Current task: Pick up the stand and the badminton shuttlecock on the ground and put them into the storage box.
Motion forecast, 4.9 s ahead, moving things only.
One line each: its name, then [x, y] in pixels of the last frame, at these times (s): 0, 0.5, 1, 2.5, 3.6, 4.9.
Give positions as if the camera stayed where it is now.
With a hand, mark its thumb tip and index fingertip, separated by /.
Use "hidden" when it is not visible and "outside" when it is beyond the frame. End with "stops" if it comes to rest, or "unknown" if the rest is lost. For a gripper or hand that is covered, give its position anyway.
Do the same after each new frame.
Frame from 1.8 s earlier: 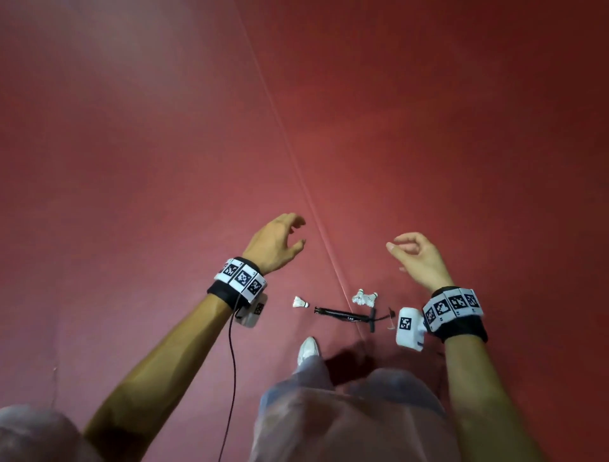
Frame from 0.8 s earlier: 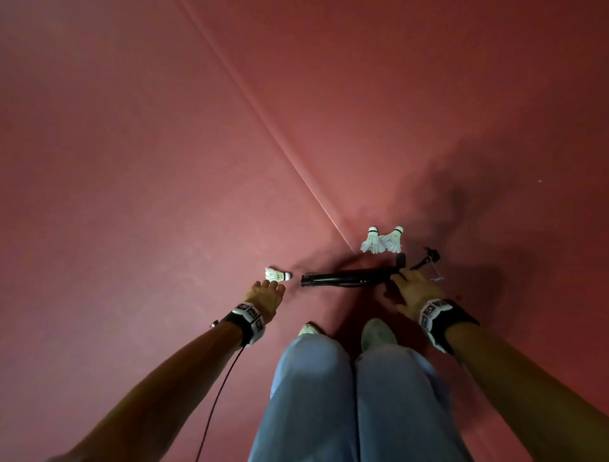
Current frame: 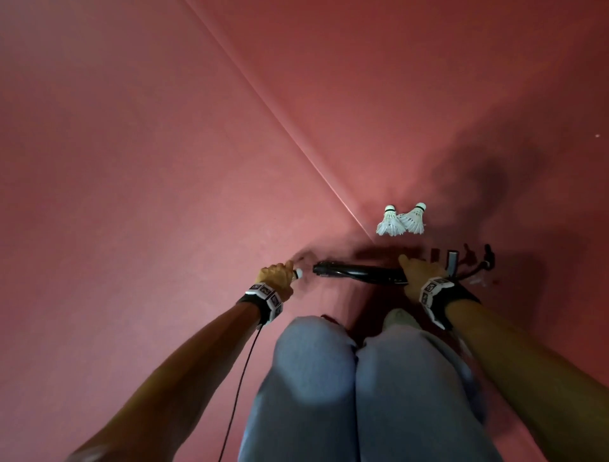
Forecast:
black pump-like stand: [379, 274] [553, 369] hidden hidden hidden hidden
white feather shuttlecock: [294, 273] [306, 325] hidden hidden hidden hidden
left hand: [287, 281]/[288, 266] [305, 351]/[287, 313] unknown
right hand: [406, 286]/[402, 259] outside/[590, 344] unknown

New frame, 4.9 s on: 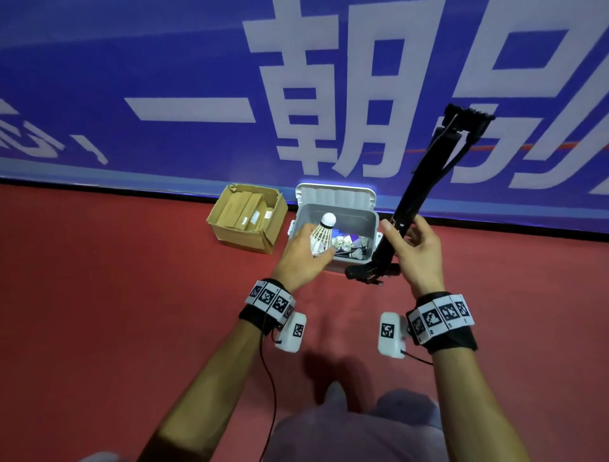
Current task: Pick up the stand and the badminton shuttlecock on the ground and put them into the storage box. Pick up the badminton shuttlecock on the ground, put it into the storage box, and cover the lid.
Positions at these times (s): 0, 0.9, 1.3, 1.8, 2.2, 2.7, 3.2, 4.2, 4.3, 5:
black pump-like stand: [419, 189] [377, 78] [363, 74] [359, 139] [347, 216] [338, 245] [329, 252] [336, 250] stops
white feather shuttlecock: [323, 234] [332, 121] [323, 109] [317, 135] [306, 206] [310, 239] [319, 218] hidden hidden hidden
left hand: [332, 249]/[321, 236] [337, 133]/[325, 120] [325, 115]/[320, 111] [317, 139]/[313, 136] [303, 207]/[303, 202] [304, 240]/[305, 236] [314, 221]/[315, 217] [327, 222]/[331, 208] [329, 206]/[330, 198] [302, 52]/[298, 43]
right hand: [386, 224]/[391, 221] [376, 91]/[380, 86] [360, 83]/[365, 75] [352, 138]/[357, 131] [346, 212]/[351, 211] [340, 238]/[343, 236] [334, 240]/[333, 241] [349, 224]/[349, 223] [349, 213]/[348, 213] [329, 64]/[332, 61]

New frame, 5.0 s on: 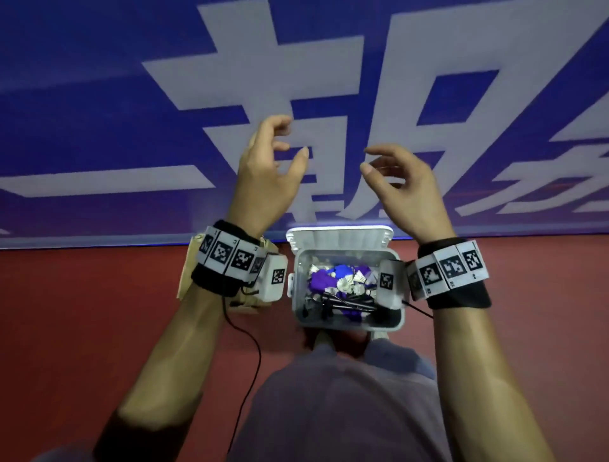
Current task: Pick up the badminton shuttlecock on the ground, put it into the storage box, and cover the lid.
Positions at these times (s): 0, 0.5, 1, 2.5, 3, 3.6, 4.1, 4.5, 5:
left hand: [302, 150]/[288, 122] [221, 242]/[196, 220] outside unknown
right hand: [367, 167]/[367, 152] [286, 186]/[283, 167] outside unknown

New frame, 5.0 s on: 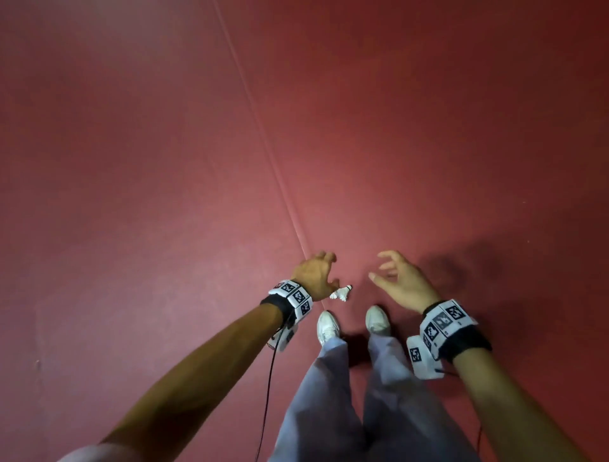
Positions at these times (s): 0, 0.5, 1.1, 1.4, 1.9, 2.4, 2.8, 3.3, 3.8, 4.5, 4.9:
white feather shuttlecock: [334, 293] [334, 293] [330, 288] [327, 292] [323, 291] [369, 232] [487, 278] outside hidden hidden hidden
white feather shuttlecock: [344, 292] [344, 292] [342, 293] [341, 293] [360, 280] [415, 227] outside hidden hidden hidden hidden
left hand: [339, 281]/[333, 260] [323, 311]/[322, 298] [330, 294]/[336, 286] [330, 300]/[331, 287] [320, 301]/[327, 291] [377, 250]/[379, 231] [506, 322]/[497, 265] outside unknown
right hand: [370, 278]/[377, 260] [376, 296]/[377, 281] [353, 298]/[346, 286] [341, 295]/[342, 290] [353, 285]/[355, 277] [403, 220]/[406, 223] [603, 301]/outside unknown

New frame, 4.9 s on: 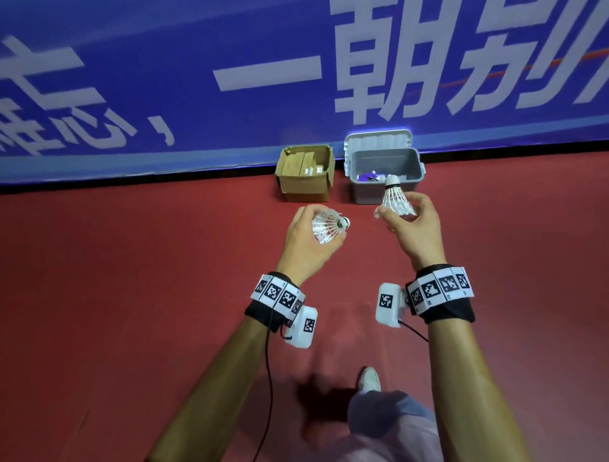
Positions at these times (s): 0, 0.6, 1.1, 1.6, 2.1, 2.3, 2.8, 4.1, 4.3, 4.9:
white feather shuttlecock: [329, 226] [309, 136] [343, 84] [358, 57] [357, 59] [363, 64] [361, 138] [361, 153] [361, 153] hidden
white feather shuttlecock: [395, 197] [362, 118] [394, 83] [410, 47] [399, 66] [398, 79] [390, 157] [386, 178] stops
left hand: [342, 235]/[331, 216] [320, 140]/[306, 128] [349, 84]/[342, 79] [365, 61]/[358, 51] [363, 59]/[357, 55] [369, 64]/[364, 62] [364, 136]/[360, 133] [355, 152]/[354, 145] [356, 151]/[355, 146] [349, 144]/[353, 149]
right hand: [378, 210]/[396, 197] [354, 116]/[362, 111] [383, 77]/[392, 73] [403, 38]/[412, 38] [395, 54]/[401, 56] [394, 67]/[400, 65] [387, 142]/[392, 143] [383, 141]/[383, 141] [386, 136]/[384, 137] [391, 147]/[390, 144]

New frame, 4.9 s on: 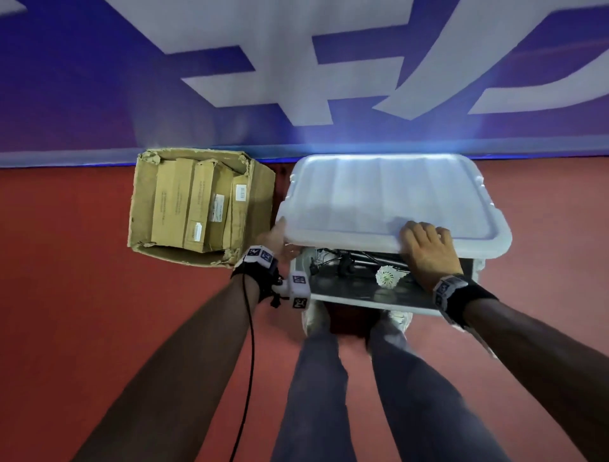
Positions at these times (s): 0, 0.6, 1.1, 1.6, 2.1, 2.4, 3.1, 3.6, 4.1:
white plastic storage box lid: [392, 204] [385, 245] [388, 246] [386, 239] stops
left hand: [285, 218]/[295, 235] [306, 297]/[301, 305] [307, 293]/[296, 291] [303, 254]/[283, 246] [299, 252]/[288, 245] [298, 251]/[292, 247] [295, 253]/[290, 242] [393, 278]/[412, 241] [375, 271]/[409, 244]
right hand: [408, 250]/[407, 232] [403, 330]/[393, 307] [333, 287]/[338, 241] [337, 274]/[337, 223] [336, 274]/[338, 224] [336, 273]/[337, 224] [358, 277]/[360, 236] [457, 259]/[497, 249] [461, 260]/[469, 258]

